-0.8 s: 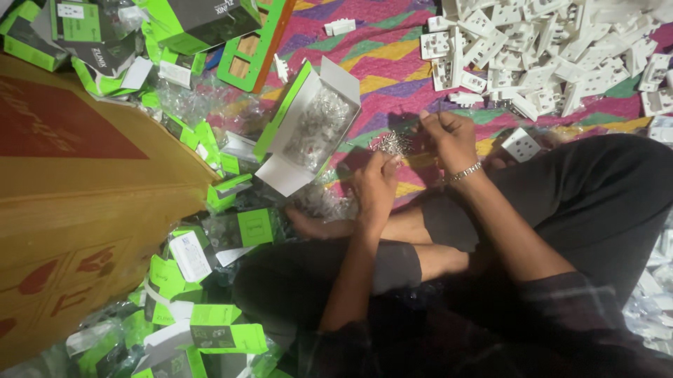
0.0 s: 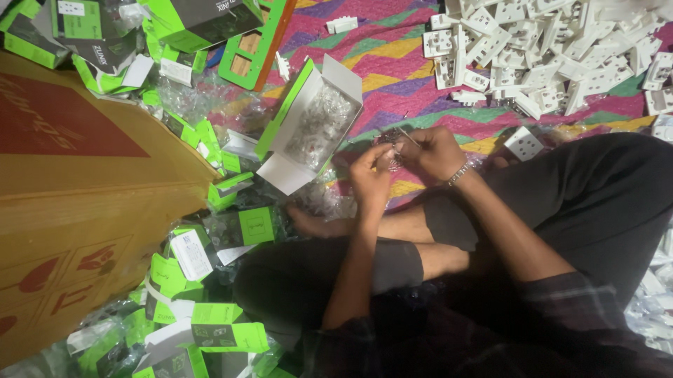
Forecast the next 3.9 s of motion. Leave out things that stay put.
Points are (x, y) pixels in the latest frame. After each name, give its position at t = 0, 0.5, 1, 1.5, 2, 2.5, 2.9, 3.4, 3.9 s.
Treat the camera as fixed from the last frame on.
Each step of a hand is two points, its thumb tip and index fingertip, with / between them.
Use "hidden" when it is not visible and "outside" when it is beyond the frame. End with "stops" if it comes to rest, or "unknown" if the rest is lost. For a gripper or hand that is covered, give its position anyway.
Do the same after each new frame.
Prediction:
thin metal screwdriver: (411, 140) (422, 124) (423, 123) (403, 149) (382, 176) (388, 151) (403, 152) (415, 134) (399, 150)
small clear screw packet: hidden hidden hidden hidden hidden (359, 149) (381, 156) (391, 143) (376, 142)
left hand: (388, 153)/(390, 145) (389, 150)/(385, 135) (380, 150)/(380, 147) (321, 178)/(310, 174) (330, 130)/(332, 124) (356, 151)/(354, 148) (375, 153)/(373, 150) (393, 146)/(394, 142) (374, 143)/(377, 142)
right hand: (399, 144)/(400, 151) (411, 130)/(411, 133) (412, 126)/(412, 130) (371, 223)/(356, 195) (379, 186)/(368, 173) (380, 161)/(374, 151) (386, 159)/(389, 162) (402, 144)/(396, 143) (393, 154)/(385, 140)

